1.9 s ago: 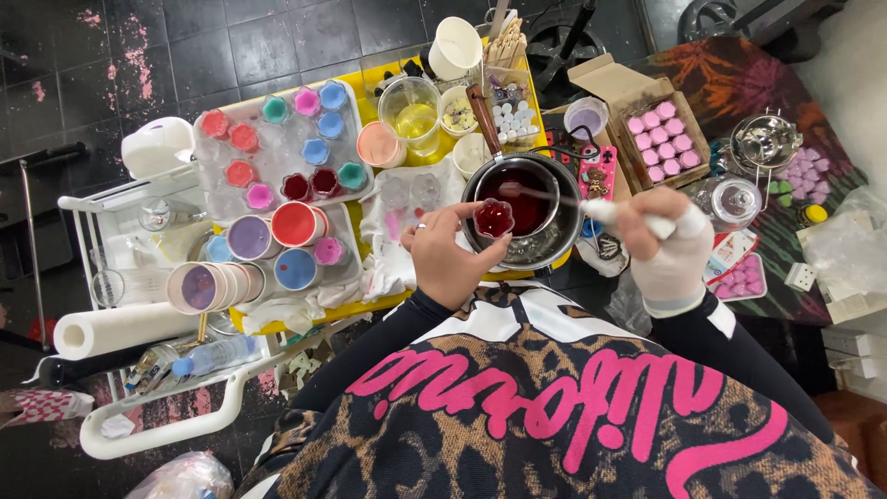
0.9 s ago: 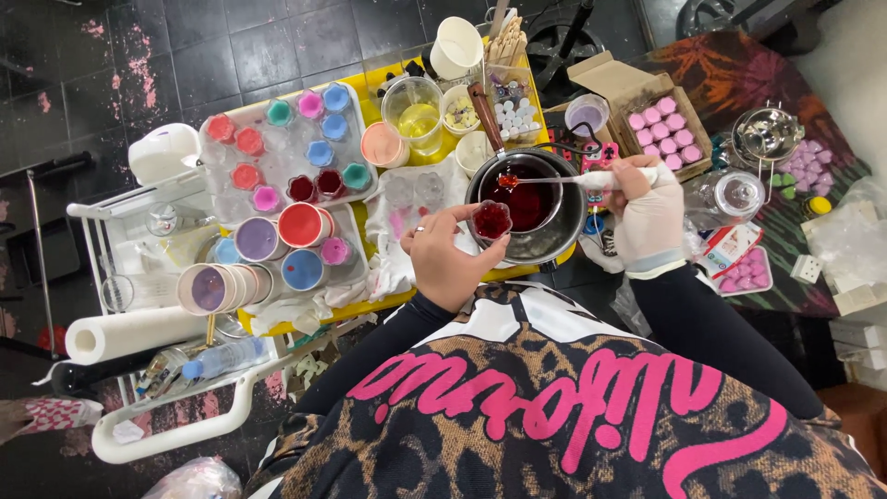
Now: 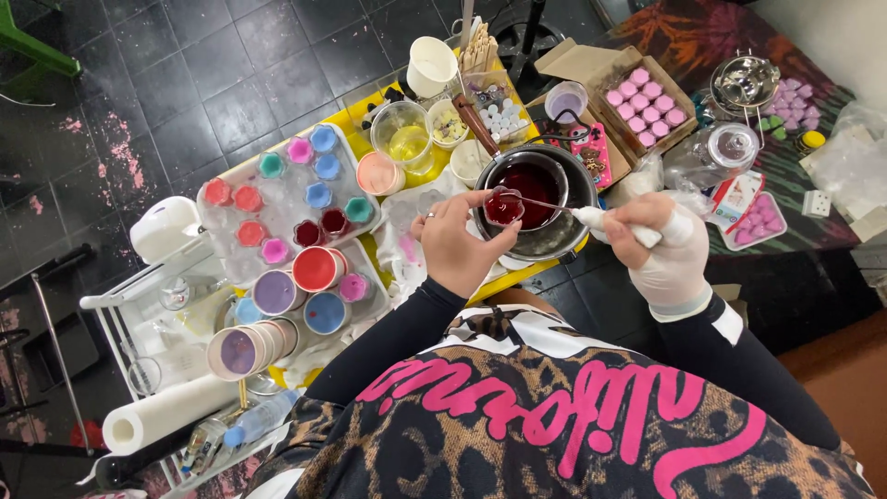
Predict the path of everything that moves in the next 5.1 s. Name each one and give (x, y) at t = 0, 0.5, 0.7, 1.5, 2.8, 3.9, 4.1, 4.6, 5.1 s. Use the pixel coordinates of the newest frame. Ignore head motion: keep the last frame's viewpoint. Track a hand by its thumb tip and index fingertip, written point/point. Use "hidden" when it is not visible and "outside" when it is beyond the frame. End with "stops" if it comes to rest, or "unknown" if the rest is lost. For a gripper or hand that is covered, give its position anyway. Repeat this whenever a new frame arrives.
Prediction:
small clear flower-shaped mold: (503, 207) (498, 211) (491, 212) (484, 210) (440, 265) (429, 269) (425, 266) (430, 241) (434, 242)
white-handled metal spoon: (582, 213) (585, 223) (606, 208) (559, 202) (510, 242) (510, 214) (512, 198) (503, 214) (529, 202)
left hand: (516, 230)/(490, 198) (508, 233)/(483, 204) (505, 234)/(479, 206) (499, 229)/(470, 205) (461, 282)/(424, 262) (452, 282)/(412, 269) (447, 279)/(406, 266) (449, 258)/(415, 237) (451, 259)/(418, 236)
right hand: (609, 222)/(618, 222) (608, 234)/(624, 237) (646, 217)/(656, 215) (572, 204)/(575, 200) (539, 224)/(542, 221) (533, 190)/(535, 190) (540, 172)/(543, 172) (533, 195)/(538, 194) (562, 196)/(563, 194)

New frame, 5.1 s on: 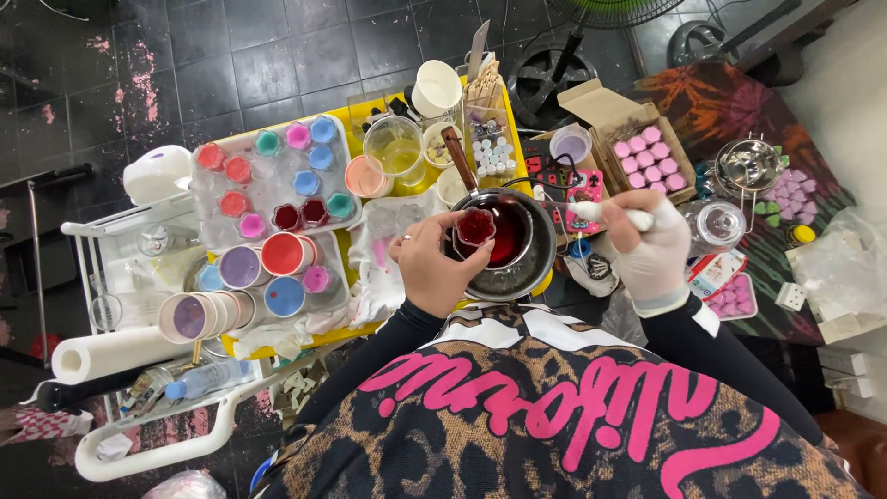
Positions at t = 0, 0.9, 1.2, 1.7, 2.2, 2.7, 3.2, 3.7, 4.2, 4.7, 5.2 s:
white-handled metal spoon: (575, 208) (555, 198) (563, 203) (580, 207) (547, 214) (567, 201) (561, 238) (546, 220) (556, 206) (558, 233) (559, 214)
right hand: (609, 208)/(610, 207) (590, 181)/(593, 184) (604, 185)/(604, 192) (612, 211)/(613, 215) (567, 200)/(567, 201) (608, 184)/(610, 187) (586, 246)/(595, 244) (563, 214)/(563, 214) (591, 190)/(593, 191) (592, 236)/(594, 233) (585, 213)/(584, 213)

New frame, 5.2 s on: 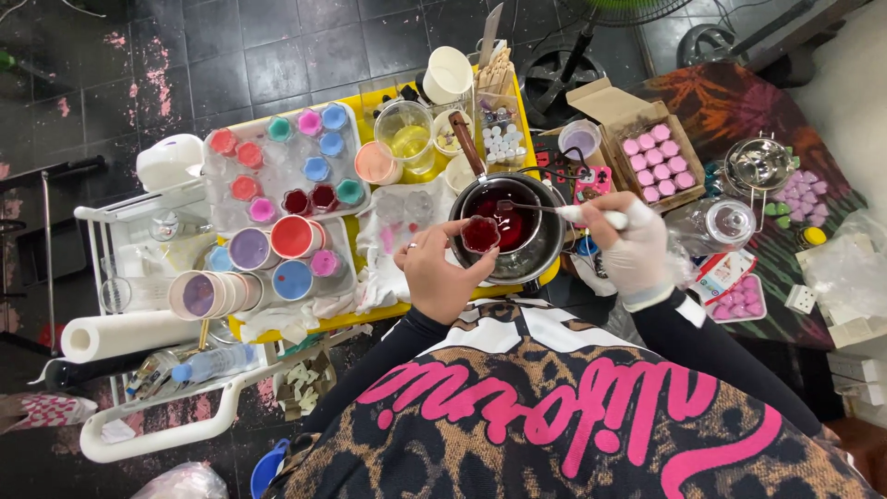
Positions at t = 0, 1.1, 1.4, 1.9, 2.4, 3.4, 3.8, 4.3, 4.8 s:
small clear flower-shaped mold: (480, 234) (495, 232) (496, 233) (481, 236) (482, 236) (490, 232) (482, 230) (494, 229) (497, 228)
white-handled metal spoon: (563, 212) (576, 221) (575, 240) (550, 212) (570, 201) (574, 210) (556, 212) (585, 207) (580, 239)
left hand: (493, 254)/(467, 226) (507, 253)/(482, 225) (507, 252)/(482, 224) (494, 255)/(469, 227) (496, 257)/(470, 229) (504, 252)/(479, 224) (496, 251)/(470, 222) (506, 250)/(482, 220) (509, 247)/(486, 219)
right hand: (588, 212)/(588, 212) (620, 210)/(620, 214) (604, 249)/(607, 249) (564, 208)/(566, 208) (605, 187)/(608, 189) (598, 209)/(599, 210) (579, 200)/(578, 201) (629, 192)/(630, 195) (607, 252)/(615, 251)

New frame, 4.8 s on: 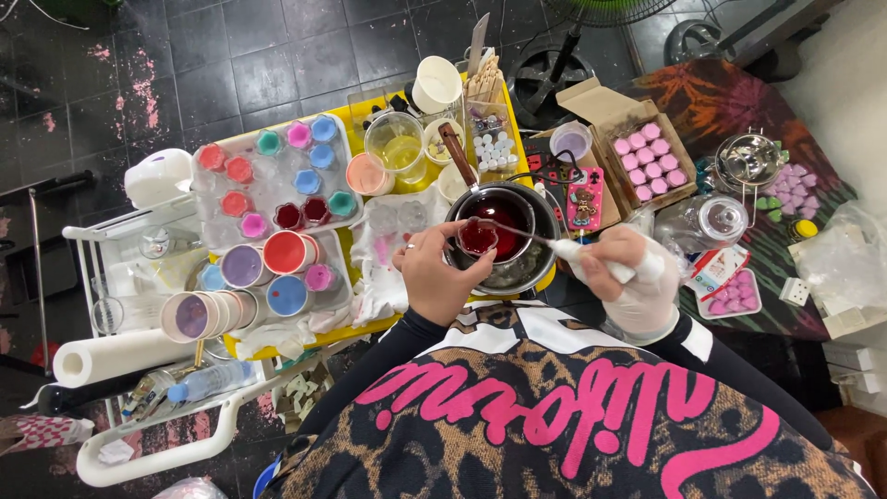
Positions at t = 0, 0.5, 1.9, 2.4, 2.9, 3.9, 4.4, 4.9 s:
small clear flower-shaped mold: (477, 236) (465, 238) (487, 243) (478, 245) (477, 245) (473, 242) (467, 239) (459, 243)
white-handled metal spoon: (557, 245) (541, 220) (519, 253) (503, 259) (506, 257) (572, 204) (540, 218) (553, 203)
left hand: (490, 255)/(465, 227) (480, 259)/(454, 232) (501, 264)/(474, 234) (492, 265)/(465, 238) (489, 266)/(463, 236) (486, 262)/(460, 235) (480, 259)/(456, 232) (476, 262)/(447, 236)
right hand: (584, 257)/(592, 256) (559, 213)/(561, 210) (523, 278)/(525, 259) (501, 279)/(503, 261) (495, 272)/(498, 256) (615, 187)/(613, 184) (560, 202)/(559, 201) (591, 183)/(584, 189)

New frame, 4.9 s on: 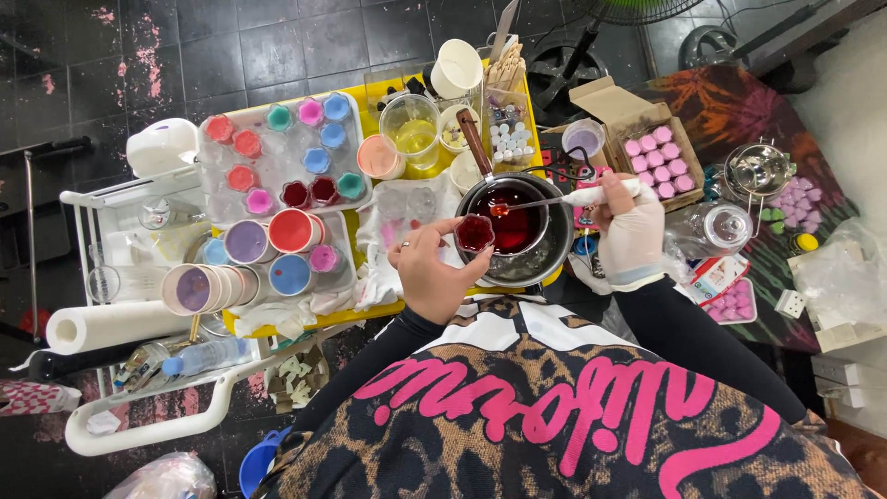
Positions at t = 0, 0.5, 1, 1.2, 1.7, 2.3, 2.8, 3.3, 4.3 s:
small clear flower-shaped mold: (474, 233) (498, 224) (494, 226) (485, 226) (478, 231) (505, 227) (493, 230) (479, 234) (496, 230)
white-handled metal spoon: (571, 198) (583, 213) (599, 201) (563, 206) (567, 198) (581, 219) (579, 208) (559, 204) (603, 217)
left hand: (489, 253)/(462, 225) (511, 247)/(485, 215) (506, 247)/(480, 216) (498, 246)/(472, 217) (491, 251)/(465, 224) (516, 246)/(491, 218) (506, 251)/(481, 221) (492, 255)/(466, 226) (508, 250)/(483, 221)
right hand: (611, 179)/(604, 185) (629, 194)/(628, 197) (642, 199)/(642, 196) (589, 197)/(592, 194) (604, 179)/(599, 184) (622, 209)/(622, 209) (602, 207)/(604, 204) (593, 185)/(590, 189) (640, 225)/(646, 222)

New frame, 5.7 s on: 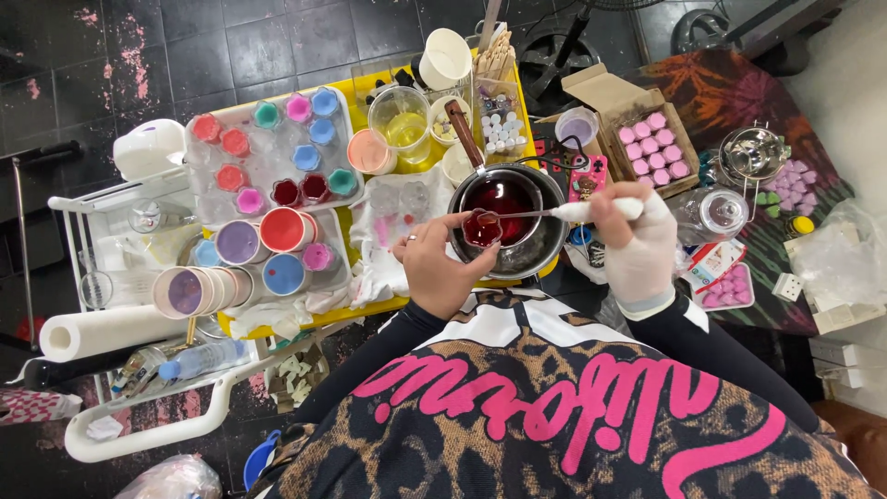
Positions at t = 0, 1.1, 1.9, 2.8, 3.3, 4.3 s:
white-handled metal spoon: (561, 212) (557, 192) (559, 233) (536, 231) (537, 231) (572, 193)
right hand: (599, 201)/(600, 201) (594, 171)/(591, 176) (575, 250)/(588, 236) (552, 261)/(549, 241) (550, 263)/(552, 242) (598, 194)/(602, 190)

